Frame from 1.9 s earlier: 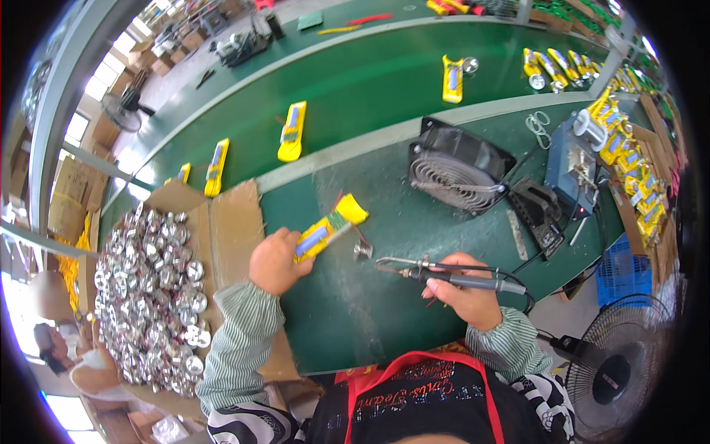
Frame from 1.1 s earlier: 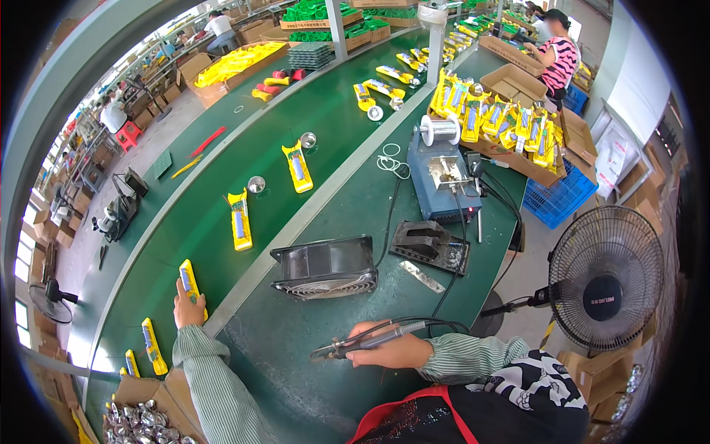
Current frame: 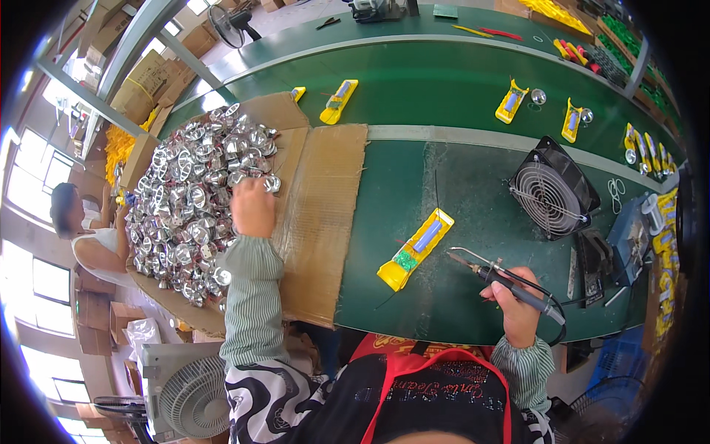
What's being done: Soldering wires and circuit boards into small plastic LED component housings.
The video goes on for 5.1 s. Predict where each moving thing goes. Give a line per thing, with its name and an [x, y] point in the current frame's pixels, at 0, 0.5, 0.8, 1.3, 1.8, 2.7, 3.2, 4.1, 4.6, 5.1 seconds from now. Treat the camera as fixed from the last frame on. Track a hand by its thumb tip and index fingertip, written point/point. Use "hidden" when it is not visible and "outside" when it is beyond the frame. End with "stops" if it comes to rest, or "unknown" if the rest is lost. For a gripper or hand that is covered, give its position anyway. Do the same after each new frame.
grey soldering iron: [510, 287] [575, 292] [616, 331] [615, 295] [618, 277] stops
left hand: [266, 195]/[261, 182] [200, 260]/[177, 263] [194, 263]/[179, 280] [211, 261]/[191, 259] [220, 263]/[204, 260] [246, 270]/[215, 274] [242, 271]/[215, 280] [233, 275]/[216, 275] [244, 275]/[219, 275] [248, 271]/[224, 274]
right hand: [496, 285]/[501, 277] [567, 288]/[572, 280] [614, 314]/[618, 310] [609, 285]/[612, 282] [582, 293]/[583, 282] [294, 121]/[305, 117] [254, 124]/[262, 128] [261, 122]/[271, 118] [234, 118]/[250, 124] [230, 157]/[241, 148]

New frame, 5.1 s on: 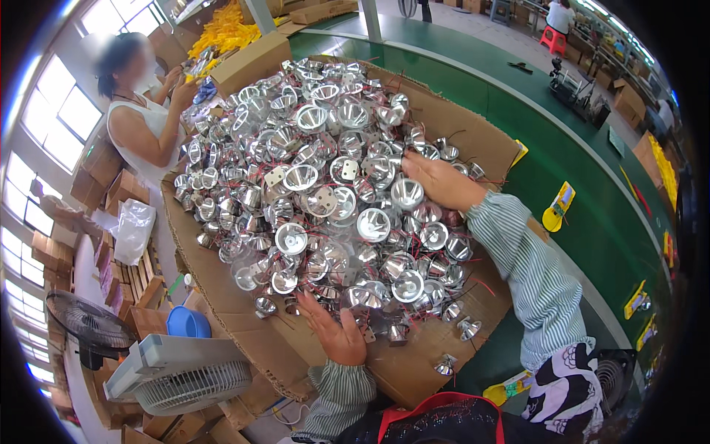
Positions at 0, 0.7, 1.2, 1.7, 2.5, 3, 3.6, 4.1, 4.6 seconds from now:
pile of silver reflector cups: [322, 200] [338, 194] [359, 186] [368, 196] [366, 191] [393, 204] [391, 223] [501, 283] [437, 266]
right hand: [405, 162]/[408, 151] [409, 126]/[409, 132] [404, 148]/[408, 145] [444, 145]/[440, 147] [444, 170]/[444, 169] [452, 192]/[448, 203] [478, 219]/[470, 223] [527, 307]/[528, 285] [569, 431]/[571, 418]

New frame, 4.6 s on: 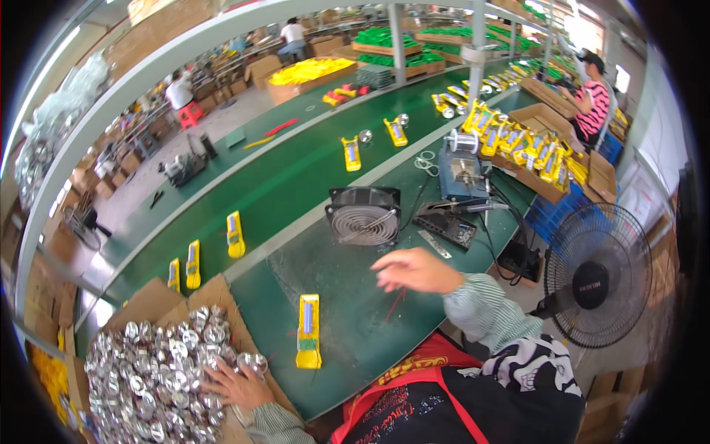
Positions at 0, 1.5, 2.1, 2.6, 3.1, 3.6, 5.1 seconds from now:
grey soldering iron: [468, 206] [471, 209] [500, 209] [395, 296] [361, 317] stops
pile of silver reflector cups: [155, 377] [174, 389] stops
left hand: [238, 367]/[213, 361] [229, 308]/[226, 306] [267, 340]/[265, 343] [301, 355]/[297, 357] [308, 356]/[304, 357] stops
right hand: [386, 275]/[376, 270] [469, 211]/[470, 207] [501, 213]/[500, 209] [389, 306]/[386, 294] [353, 330]/[349, 322] [350, 332]/[348, 325] [355, 333]/[352, 327]

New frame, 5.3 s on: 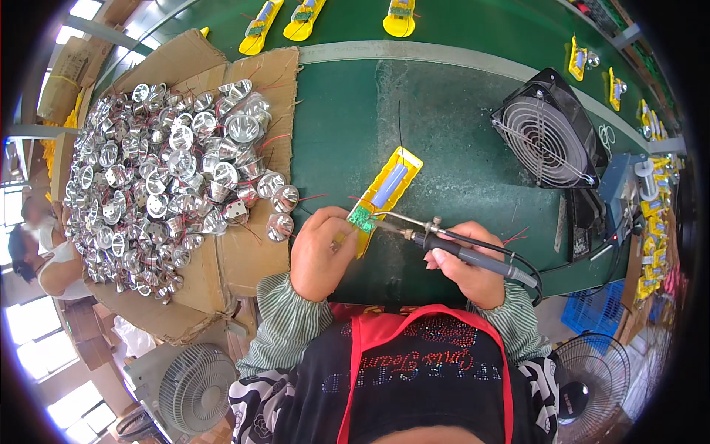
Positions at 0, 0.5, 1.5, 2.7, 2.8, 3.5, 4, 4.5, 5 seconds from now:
grey soldering iron: [466, 254] [487, 250] [530, 228] [508, 261] [507, 263] [487, 257] [463, 261] [457, 258] [469, 262]
yellow housing with circuit board: [382, 199] [383, 199] [531, 32] stops
yellow housing with circuit board: [401, 14] [401, 14] outside [383, 206] stops
left hand: [352, 235]/[347, 234] [354, 242]/[346, 232] [436, 30]/outside [303, 225]/[305, 206] [309, 214]/[310, 199] [324, 215]/[319, 212] [351, 235]/[346, 231] stops
right hand: [435, 255]/[438, 242] [466, 248]/[469, 236] [518, 220]/[521, 214] [497, 261]/[503, 246] [493, 262]/[498, 248] [468, 261]/[472, 246] [436, 261]/[438, 247] [430, 257]/[432, 244] [438, 258]/[441, 246]

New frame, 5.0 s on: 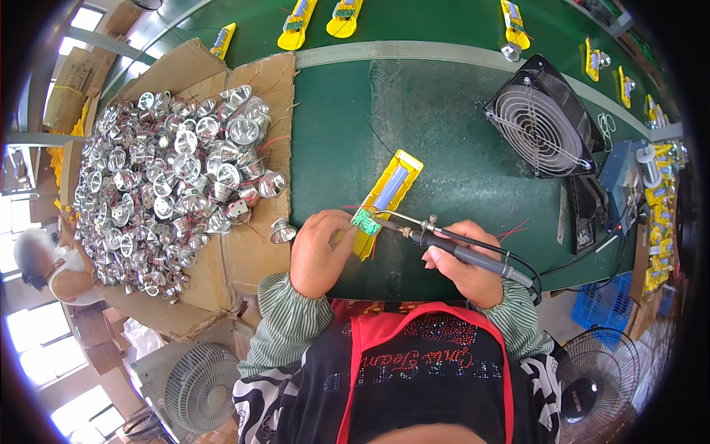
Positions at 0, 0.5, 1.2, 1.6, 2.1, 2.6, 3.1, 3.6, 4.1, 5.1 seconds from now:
grey soldering iron: [466, 254] [465, 259] [459, 256] [480, 257] [508, 234] [522, 219] [523, 222] [516, 241] [506, 257] [480, 249]
yellow housing with circuit board: [384, 202] [384, 202] [384, 202] [384, 202] [386, 157] [479, 7] [518, 19] stops
yellow housing with circuit board: [345, 16] [345, 16] [345, 16] [345, 16] [345, 16] [345, 16] [390, 1] [394, 161] [391, 187] [391, 187]
silver LED reflector cup: hidden hidden hidden hidden hidden [488, 28] [514, 39] stops
silver LED reflector cup: [283, 231] [283, 231] [283, 231] [283, 231] [283, 231] hidden hidden hidden [281, 233] [337, 232]
left hand: [350, 233]/[347, 230] [352, 237]/[348, 233] [355, 238]/[352, 235] [355, 239]/[350, 235] [373, 209]/[360, 185] [470, 27]/[461, 15] [368, 33]/outside [367, 212]/[381, 172] [290, 263]/[293, 251] [355, 225]/[350, 224]
right hand: [435, 251]/[437, 238] [436, 259]/[439, 246] [431, 257]/[434, 247] [453, 254]/[455, 241] [487, 233]/[491, 220] [509, 215]/[513, 208] [503, 211]/[503, 203] [497, 242]/[499, 226] [491, 255]/[495, 242] [453, 249]/[455, 234]

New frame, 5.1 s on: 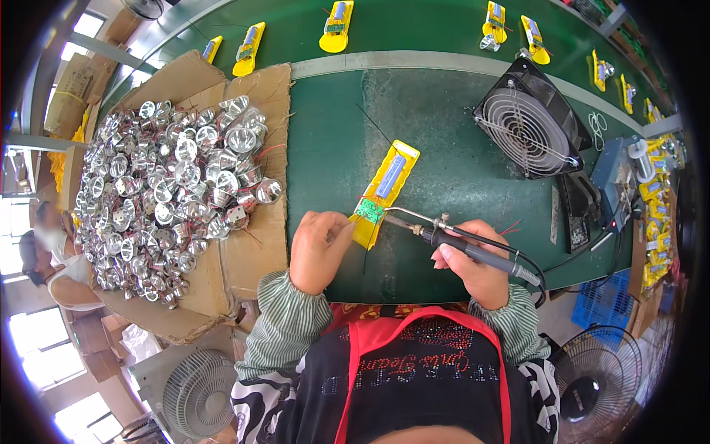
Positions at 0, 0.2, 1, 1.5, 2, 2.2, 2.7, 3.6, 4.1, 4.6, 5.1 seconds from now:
grey soldering iron: [470, 249] [466, 247] [469, 245] [469, 244] [456, 238] [453, 237] [470, 241] [460, 246] [472, 244] [500, 232] [517, 220]
yellow housing with circuit board: [384, 193] [384, 193] [384, 193] [384, 193] [384, 193] [384, 193] [384, 193] [384, 193] [384, 193] [401, 146] [499, 18]
silver LED reflector cup: [331, 236] [333, 237] [335, 238] [334, 232] hidden hidden hidden hidden hidden hidden [490, 41]
left hand: [348, 230]/[344, 230] [352, 232]/[347, 231] [352, 234]/[347, 234] [353, 228]/[350, 225] [355, 226]/[350, 222] [355, 227]/[351, 223] [354, 227]/[350, 223] [359, 229]/[355, 226] [359, 228]/[354, 228] [387, 203]/[375, 172] [465, 50]/[463, 18]
right hand: [444, 250]/[446, 235] [438, 246]/[440, 233] [441, 246]/[443, 233] [442, 243]/[444, 231] [430, 239]/[431, 226] [429, 236]/[431, 225] [443, 240]/[444, 228] [433, 246]/[435, 234] [445, 244]/[447, 232] [485, 232]/[486, 223] [499, 214]/[502, 205]

